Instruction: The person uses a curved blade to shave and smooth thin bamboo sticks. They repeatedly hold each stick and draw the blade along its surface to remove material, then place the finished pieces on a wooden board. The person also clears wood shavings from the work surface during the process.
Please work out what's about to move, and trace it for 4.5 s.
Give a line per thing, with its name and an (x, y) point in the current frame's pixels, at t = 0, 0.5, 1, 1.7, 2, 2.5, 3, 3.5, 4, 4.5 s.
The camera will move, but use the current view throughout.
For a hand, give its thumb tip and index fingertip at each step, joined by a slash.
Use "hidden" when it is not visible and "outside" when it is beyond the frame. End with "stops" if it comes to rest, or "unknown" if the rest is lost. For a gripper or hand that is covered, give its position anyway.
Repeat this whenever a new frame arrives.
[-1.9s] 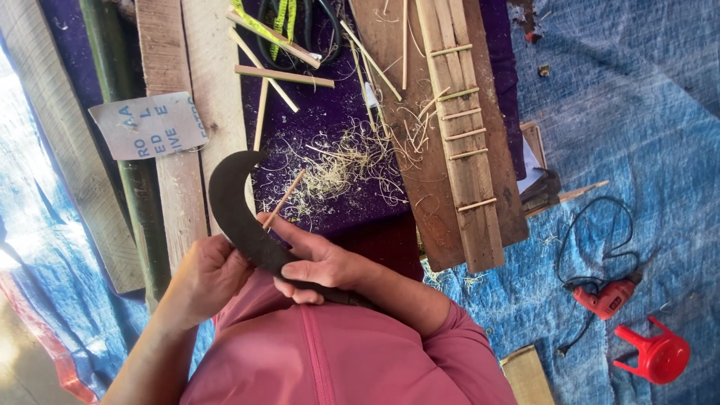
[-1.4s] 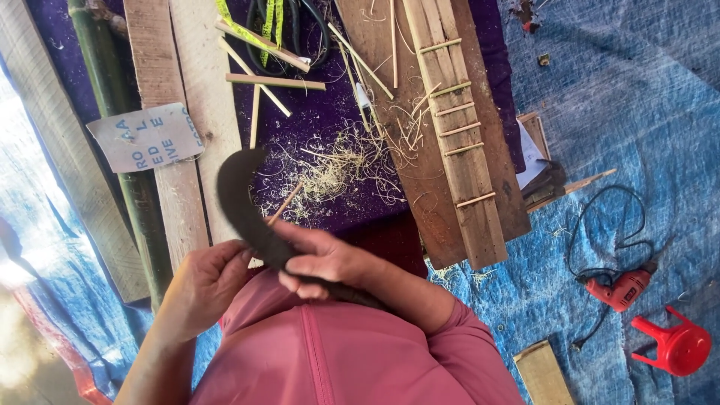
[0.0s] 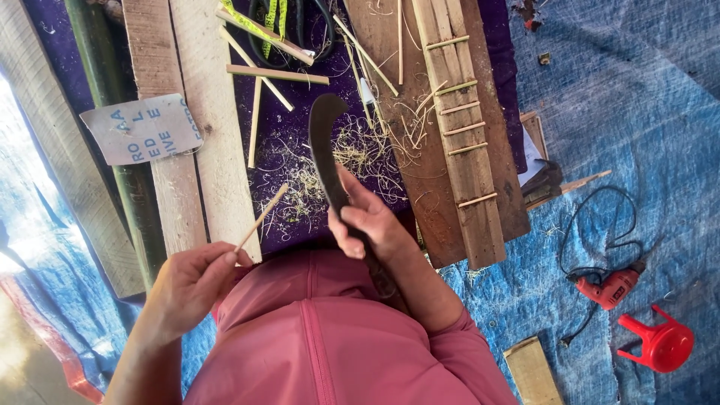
curved blade with wooden handle: (341, 208) (312, 230) (363, 199) (294, 240) (359, 197) (365, 214) (355, 217) (355, 206) (356, 201) (354, 197)
thin shaved bamboo stick: (259, 223) (285, 227) (247, 247) (281, 216) (259, 232) (320, 205) (275, 192) (331, 190) (295, 215) (287, 221)
left hand: (233, 258)/(253, 269) (260, 248)/(261, 281) (215, 279)/(206, 317) (253, 244)/(250, 276) (235, 266)/(249, 294) (294, 222)/(300, 216) (296, 198)/(294, 193) (290, 213)/(300, 207) (264, 242)/(262, 269) (257, 248)/(241, 275)
right hand: (341, 211)/(326, 163) (317, 239)/(292, 195) (367, 205)/(356, 161) (305, 257)/(277, 204) (365, 207)/(353, 161) (374, 241)/(344, 187) (367, 234)/(330, 179) (364, 215)/(344, 171) (364, 209)/(352, 173) (362, 209)/(347, 167)

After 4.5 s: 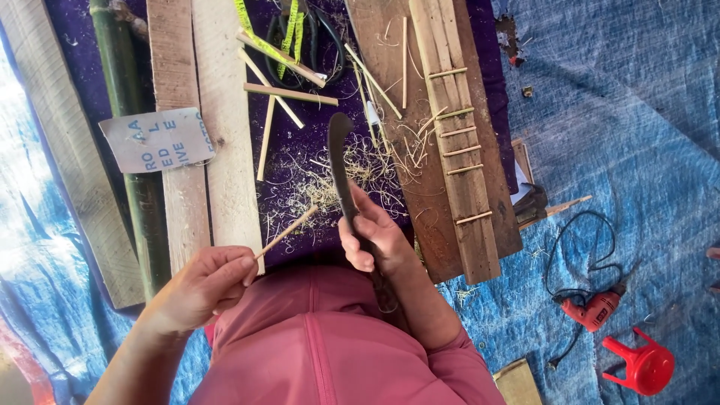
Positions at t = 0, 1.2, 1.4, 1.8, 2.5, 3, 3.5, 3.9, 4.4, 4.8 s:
curved blade with wooden handle: (350, 211) (324, 238) (291, 255) (310, 240) (347, 219) (330, 228) (320, 237) (286, 259) stops
thin shaved bamboo stick: (283, 234) (327, 219) (327, 209) (314, 221) (279, 231) (284, 230) (289, 233) (305, 224) stops
left hand: (252, 260)/(235, 288) (281, 243)/(271, 272) (290, 234)/(284, 265) (281, 252)/(260, 277) (245, 269)/(245, 287) (255, 259)/(259, 272) (265, 260)/(269, 267) (266, 259)/(269, 265) (261, 264)/(262, 279) (261, 266)/(273, 270)
right hand: (357, 224)/(343, 183) (337, 250)/(322, 195) (305, 271)/(281, 218) (323, 257)/(301, 207) (357, 233)/(337, 179) (341, 243)/(320, 187) (331, 257)/(322, 234) (300, 276)/(274, 230) (298, 276)/(268, 243) (302, 277)/(277, 228)

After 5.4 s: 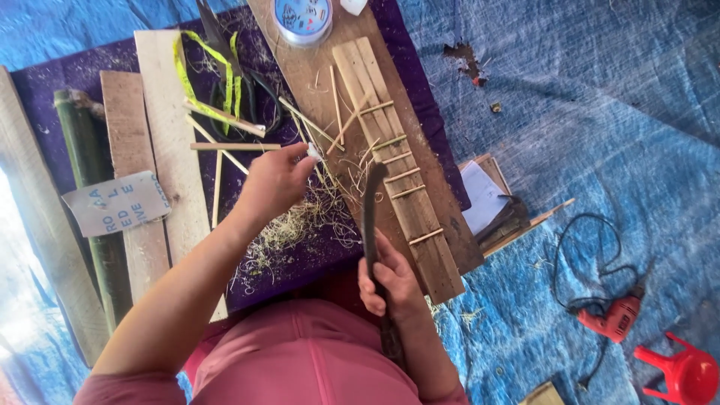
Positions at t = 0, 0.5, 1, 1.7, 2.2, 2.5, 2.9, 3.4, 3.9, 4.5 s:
curved blade with wooden handle: (371, 259) (363, 257) (270, 287) (276, 278) (243, 314) (272, 283) (262, 292) (247, 263) (222, 281) (209, 282)
thin shaved bamboo stick: (349, 121) (365, 119) (365, 119) (365, 119) (365, 119) (365, 119) (365, 119) (365, 119) (365, 119) (376, 47)
flat bamboo strip: (235, 146) (233, 139) (262, 247) (227, 273) (237, 271) (229, 284) (243, 275) (272, 233) (271, 239) (241, 234)
left hand: (318, 162)/(315, 152) (228, 143)/(221, 143) (256, 263)/(261, 289) (217, 306)/(202, 336) (228, 299)/(236, 313) (214, 311)/(198, 351) (228, 306)/(218, 339) (288, 306)/(288, 307) (280, 277)/(276, 276) (259, 269)/(256, 268)
right hand: (375, 266)/(366, 225) (366, 263)/(356, 228) (282, 300)/(261, 238) (285, 287)/(267, 272) (256, 319)/(227, 296) (277, 290)/(257, 271) (275, 300)/(260, 282) (248, 265)/(226, 210) (377, 132)/(363, 107) (388, 57)/(379, 13)

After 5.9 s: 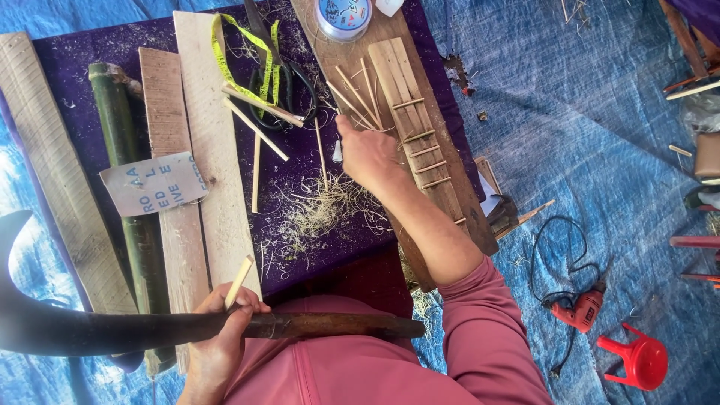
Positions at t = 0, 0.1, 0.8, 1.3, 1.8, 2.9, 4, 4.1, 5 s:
flat bamboo strip: (237, 285) (235, 284) (234, 284) (229, 281) (230, 284) (218, 282) (225, 292) (226, 292) (214, 295)
thin pale bamboo stick: (322, 153) (322, 153) (322, 153) (311, 161) (310, 163) (352, 97) (359, 103) stops
small white nozzle cap: (338, 152) (338, 152) (338, 152) (338, 152) (338, 152) (338, 152) (338, 152) (338, 152) (299, 170)
left hand: (250, 307)/(248, 310) (248, 308)/(246, 310) (246, 308)/(245, 310) (241, 302)/(242, 307) (243, 307)/(242, 311) (237, 303)/(235, 304) (246, 314)/(244, 312) (246, 313)/(244, 315) (235, 311)/(235, 313)
right hand: (356, 152)/(342, 117) (366, 150)/(345, 117) (327, 136)/(330, 134) (334, 156)/(319, 147) (334, 157)/(319, 149) (373, 86)/(360, 90) (416, 231)/(415, 237) (389, 222)/(389, 227) (297, 176)/(310, 171)

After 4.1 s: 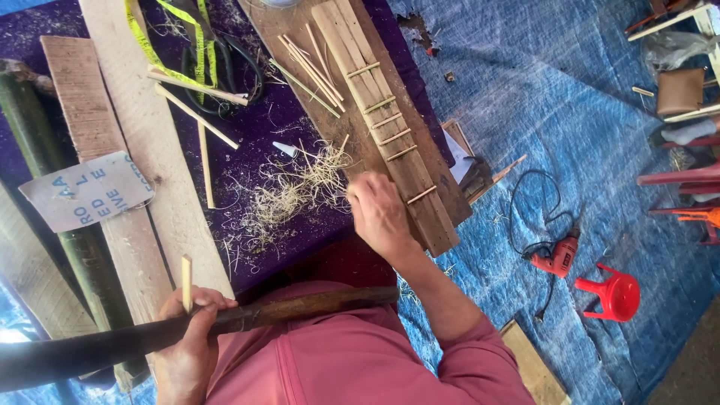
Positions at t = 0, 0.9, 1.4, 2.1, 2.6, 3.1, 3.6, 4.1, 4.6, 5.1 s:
curved blade with wooden handle: (163, 333) (153, 337) (149, 332) (149, 323) (142, 343) (145, 346) (151, 346) (222, 304) (220, 305) (153, 348)
flat bamboo strip: (187, 286) (176, 290) (168, 284) (169, 275) (159, 293) (166, 296) (169, 297) (158, 273) (172, 271) (167, 302)
small white nozzle cap: (286, 149) (249, 148) (269, 61) outside outside stops
clump of bamboo shavings: (289, 197) (289, 197) (289, 197) (289, 197) (289, 197) (218, 219) (280, 154) (452, 276) hidden hidden
left hand: (213, 304)/(210, 306) (201, 304)/(201, 306) (194, 297)/(193, 301) (194, 289)/(194, 294) (188, 306)/(187, 310) (192, 309)/(196, 314) (197, 310)/(199, 315) (202, 295)/(193, 294) (211, 293)/(207, 294) (196, 313)/(199, 321)
right hand: (354, 193)/(354, 197) (251, 155)/(265, 149) (269, 53)/(269, 58) (310, 19)/(309, 12) (285, 119)/(277, 119) (210, 248)/(206, 214) (276, 125)/(269, 128) (457, 260)/(455, 266) (514, 239)/(515, 231) (339, 203)/(335, 185)

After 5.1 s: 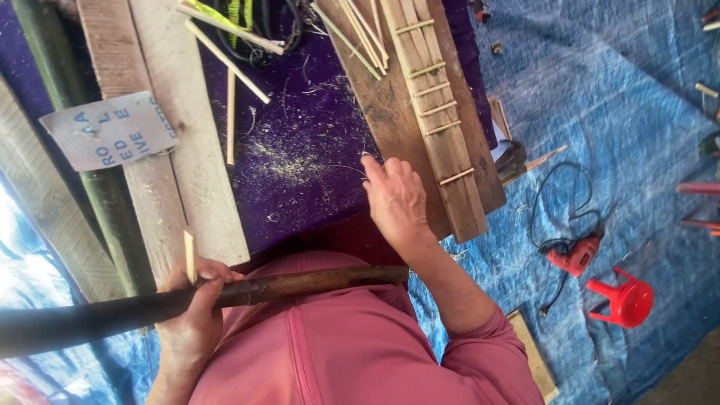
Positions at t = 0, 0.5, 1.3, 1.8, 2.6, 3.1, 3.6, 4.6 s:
curved blade with wooden handle: (174, 304) (171, 322) (161, 328) (172, 322) (162, 320) (170, 319) (169, 320) (175, 323)
flat bamboo strip: (191, 260) (206, 275) (193, 278) (203, 274) (189, 271) (196, 271) (193, 273) (199, 276)
left hand: (218, 274)/(221, 282) (227, 294)/(224, 296) (220, 296)/(214, 299) (222, 292)/(220, 296) (213, 287)/(212, 292) (220, 289)/(218, 292) (217, 290)/(217, 293) (222, 294)/(220, 296)
right hand: (369, 182)/(368, 163) (273, 149)/(243, 135) (232, 121)/(211, 121) (327, 131)/(296, 120) (325, 37)/(313, 34) (317, 80)/(328, 82) (305, 57)/(307, 44) (296, 192)/(289, 156)

